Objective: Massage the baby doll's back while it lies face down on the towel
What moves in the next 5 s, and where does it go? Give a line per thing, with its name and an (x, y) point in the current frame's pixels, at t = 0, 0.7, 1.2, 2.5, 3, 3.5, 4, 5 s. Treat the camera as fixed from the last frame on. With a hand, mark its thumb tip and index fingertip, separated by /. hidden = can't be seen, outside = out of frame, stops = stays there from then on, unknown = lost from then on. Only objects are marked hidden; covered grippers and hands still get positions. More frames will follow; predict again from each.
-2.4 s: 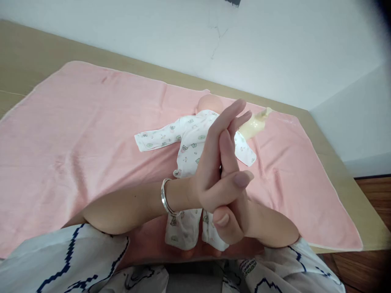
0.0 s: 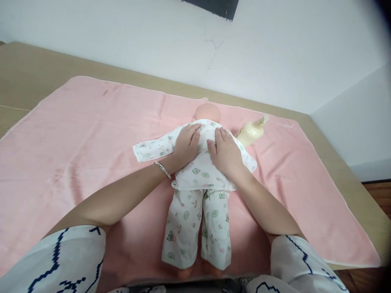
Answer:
left hand: (198, 132)/(204, 127) (196, 131)/(202, 125) (196, 130)/(201, 125) (204, 139)/(202, 128) (204, 137)/(203, 129) (206, 140)/(204, 129) (204, 138)/(204, 132) (203, 138)/(204, 132)
right hand: (209, 142)/(216, 128) (204, 150)/(195, 137) (206, 145)/(201, 132) (210, 141)/(212, 134) (209, 145)/(212, 138) (212, 138)/(214, 127) (209, 146)/(209, 134) (209, 144)/(213, 132)

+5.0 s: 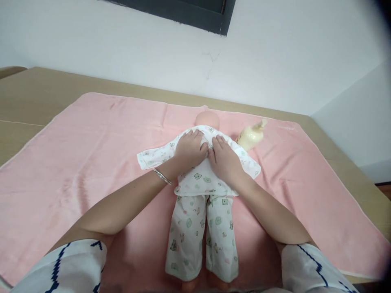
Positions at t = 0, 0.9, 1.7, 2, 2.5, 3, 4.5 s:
left hand: (203, 144)/(204, 138) (203, 143)/(201, 144) (201, 138)/(201, 135) (201, 138)/(201, 134) (207, 148)/(205, 141) (209, 156)/(208, 143) (203, 142)/(202, 135)
right hand: (210, 149)/(213, 138) (210, 148)/(213, 138) (211, 150)/(212, 146) (213, 143)/(215, 135) (217, 141)/(213, 138) (220, 140)/(214, 139) (211, 153)/(207, 143)

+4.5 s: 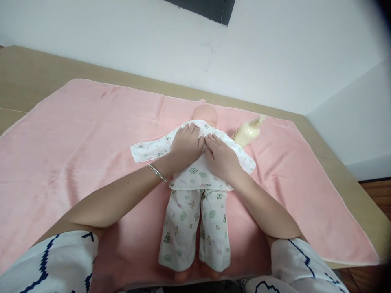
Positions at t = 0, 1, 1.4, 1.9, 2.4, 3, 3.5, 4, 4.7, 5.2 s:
left hand: (200, 136)/(199, 129) (202, 136)/(200, 127) (201, 136)/(200, 128) (200, 136)/(200, 128) (200, 136)/(200, 128) (218, 142)/(217, 128) (240, 112)/(251, 120) (237, 111)/(248, 121) (221, 123)/(244, 129) (226, 150)/(270, 152)
right hand: (208, 147)/(203, 137) (209, 138)/(209, 128) (209, 147)/(205, 147) (209, 145)/(204, 129) (205, 143)/(202, 128) (205, 152)/(203, 135) (267, 125)/(260, 106) (253, 125)/(252, 113) (170, 210)/(172, 167) (241, 174)/(258, 121)

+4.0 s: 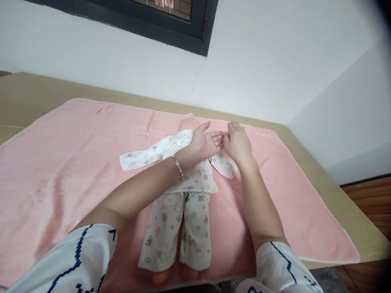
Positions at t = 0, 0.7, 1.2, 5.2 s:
left hand: (211, 122)/(224, 130) (191, 131)/(214, 136) (183, 149)/(217, 149) unknown
right hand: (227, 133)/(228, 123) (146, 207)/(147, 167) (200, 169)/(206, 127) unknown

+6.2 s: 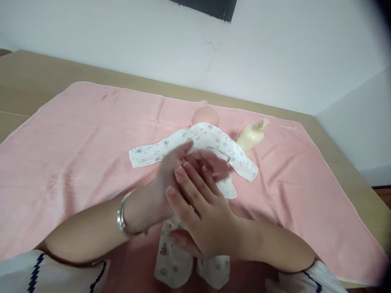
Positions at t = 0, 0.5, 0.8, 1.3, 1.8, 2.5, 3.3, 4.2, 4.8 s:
right hand: (169, 236)/(164, 190) (196, 159)/(193, 141) (202, 157)/(198, 142) (204, 154)/(201, 137) (203, 151)/(204, 136) (209, 149)/(211, 136) (209, 146)/(216, 134) (208, 148)/(212, 137) (208, 147)/(212, 133)

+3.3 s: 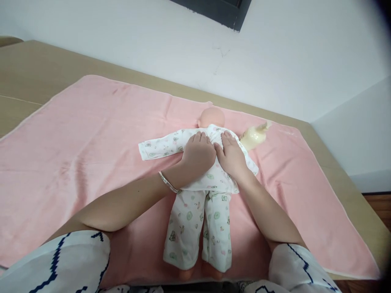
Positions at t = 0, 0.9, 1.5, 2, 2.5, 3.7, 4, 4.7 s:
left hand: (210, 146)/(208, 142) (210, 138)/(205, 135) (210, 144)/(209, 134) (212, 144)/(211, 133) (209, 140)/(208, 129) (213, 146)/(211, 134) (206, 140)/(208, 136) (206, 140)/(207, 141)
right hand: (216, 143)/(222, 133) (214, 145)/(218, 135) (215, 144)/(218, 132) (217, 142)/(217, 134) (215, 147)/(215, 136) (218, 143)/(219, 130) (216, 149)/(215, 137) (214, 154)/(210, 140)

